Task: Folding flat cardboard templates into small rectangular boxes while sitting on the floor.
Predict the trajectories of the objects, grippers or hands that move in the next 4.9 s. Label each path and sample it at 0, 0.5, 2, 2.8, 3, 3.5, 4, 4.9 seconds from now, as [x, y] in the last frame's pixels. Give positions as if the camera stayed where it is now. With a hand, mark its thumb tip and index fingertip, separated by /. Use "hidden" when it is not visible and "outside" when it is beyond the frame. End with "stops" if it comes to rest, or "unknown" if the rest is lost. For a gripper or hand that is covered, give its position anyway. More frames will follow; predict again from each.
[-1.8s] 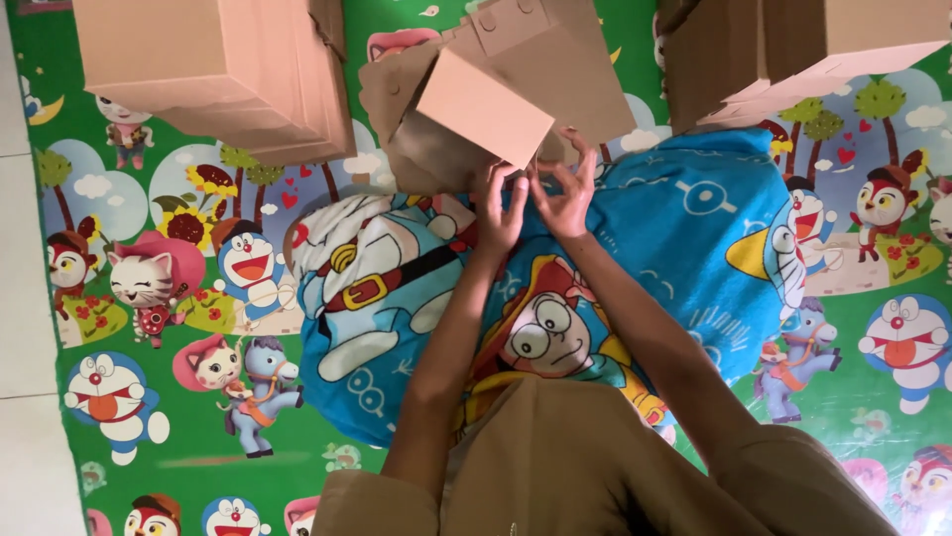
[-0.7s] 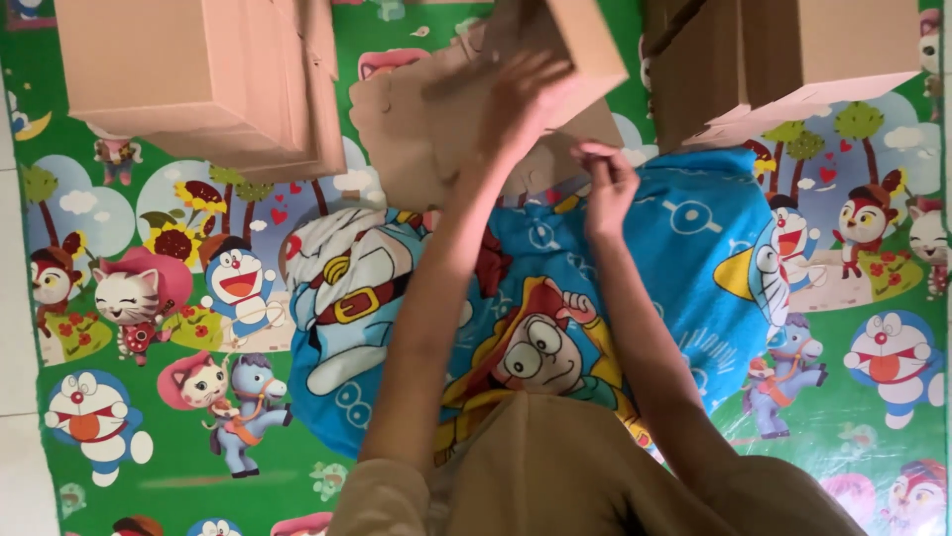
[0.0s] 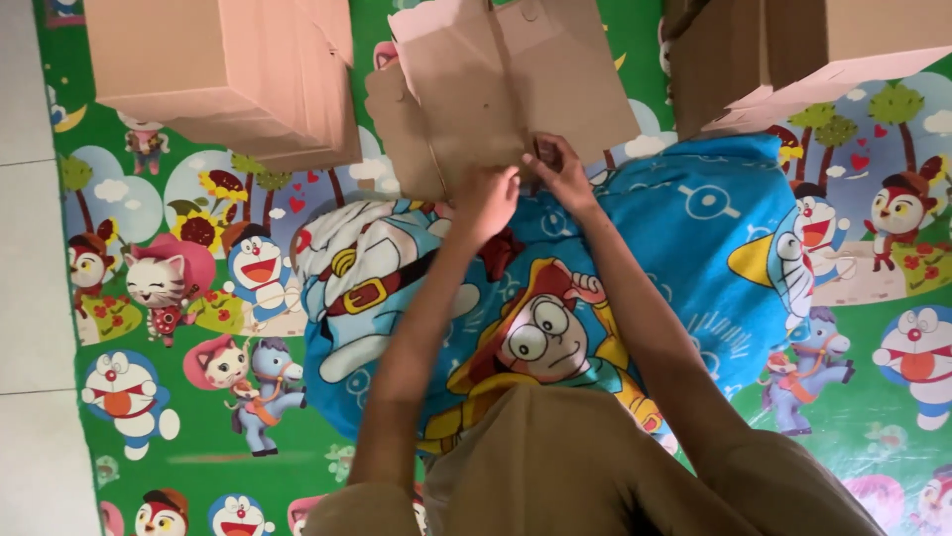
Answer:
partly folded brown cardboard box: [469, 101] [479, 103] [469, 121] [470, 124] [468, 117] [474, 122] [485, 100] [479, 127]
left hand: [516, 182]/[513, 174] [552, 193]/[535, 196] [540, 195]/[525, 180] [545, 200]/[530, 179] [540, 194]/[524, 172] [547, 194]/[543, 182] [519, 105]/[515, 98] [536, 163]/[527, 155]
right hand: [526, 154]/[538, 132] [561, 152]/[564, 143] [536, 181]/[541, 183] [538, 191]/[542, 188] [544, 189]/[546, 183] [535, 164]/[542, 154] [549, 150]/[550, 150] [532, 162]/[543, 163]

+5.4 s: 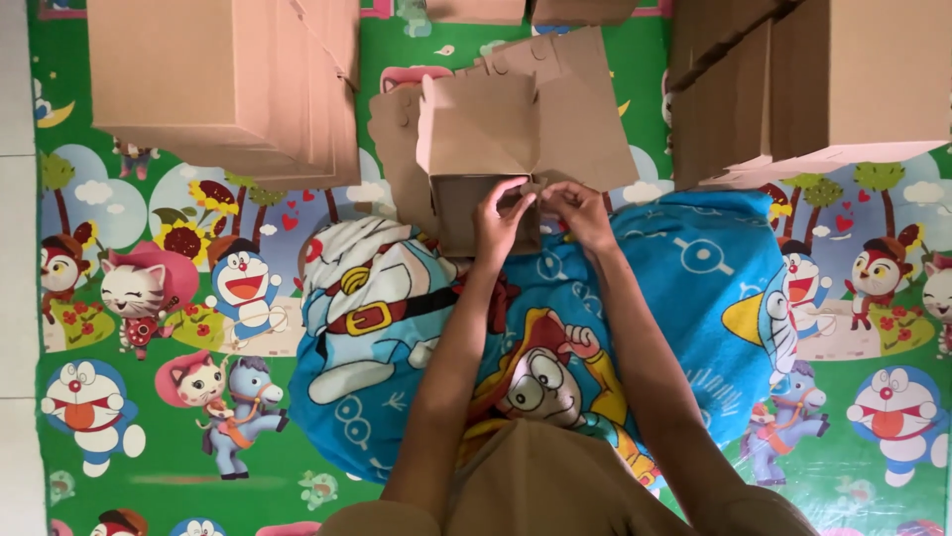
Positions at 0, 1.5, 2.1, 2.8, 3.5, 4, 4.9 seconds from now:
partly folded brown cardboard box: [482, 161] [490, 178] [484, 185] [494, 175] [543, 116] [508, 135] [513, 145]
left hand: [536, 198]/[527, 181] [561, 190]/[539, 179] [551, 199]/[538, 189] [565, 203]/[552, 176] [515, 197]/[520, 203] [535, 239]/[532, 217] [537, 224]/[536, 207]
right hand: [545, 193]/[544, 191] [561, 184]/[571, 176] [557, 188]/[555, 185] [546, 191]/[550, 188] [615, 179]/[607, 174] [543, 210]/[548, 207] [548, 214]/[554, 213]

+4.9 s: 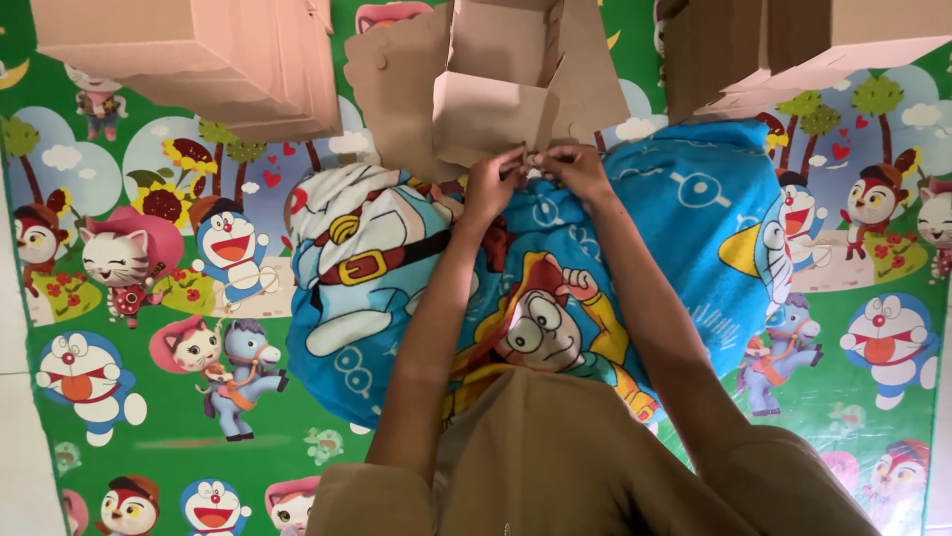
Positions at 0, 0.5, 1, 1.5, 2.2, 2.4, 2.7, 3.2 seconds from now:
partly folded brown cardboard box: [498, 86] [490, 89] [473, 92] [480, 92] [518, 88] [517, 89] [505, 101] [497, 101]
left hand: [526, 169]/[524, 152] [534, 172]/[521, 152] [525, 160]/[523, 146] [526, 163]/[519, 155] [529, 189]/[522, 162] [554, 156]/[551, 126] [536, 149]/[537, 148] [534, 139]/[529, 139]
right hand: [538, 160]/[543, 158] [531, 166]/[532, 165] [530, 166]/[534, 161] [514, 175]/[521, 168] [553, 109]/[566, 120] [565, 119]/[566, 125] [570, 127]/[575, 130] [570, 129]/[568, 122]

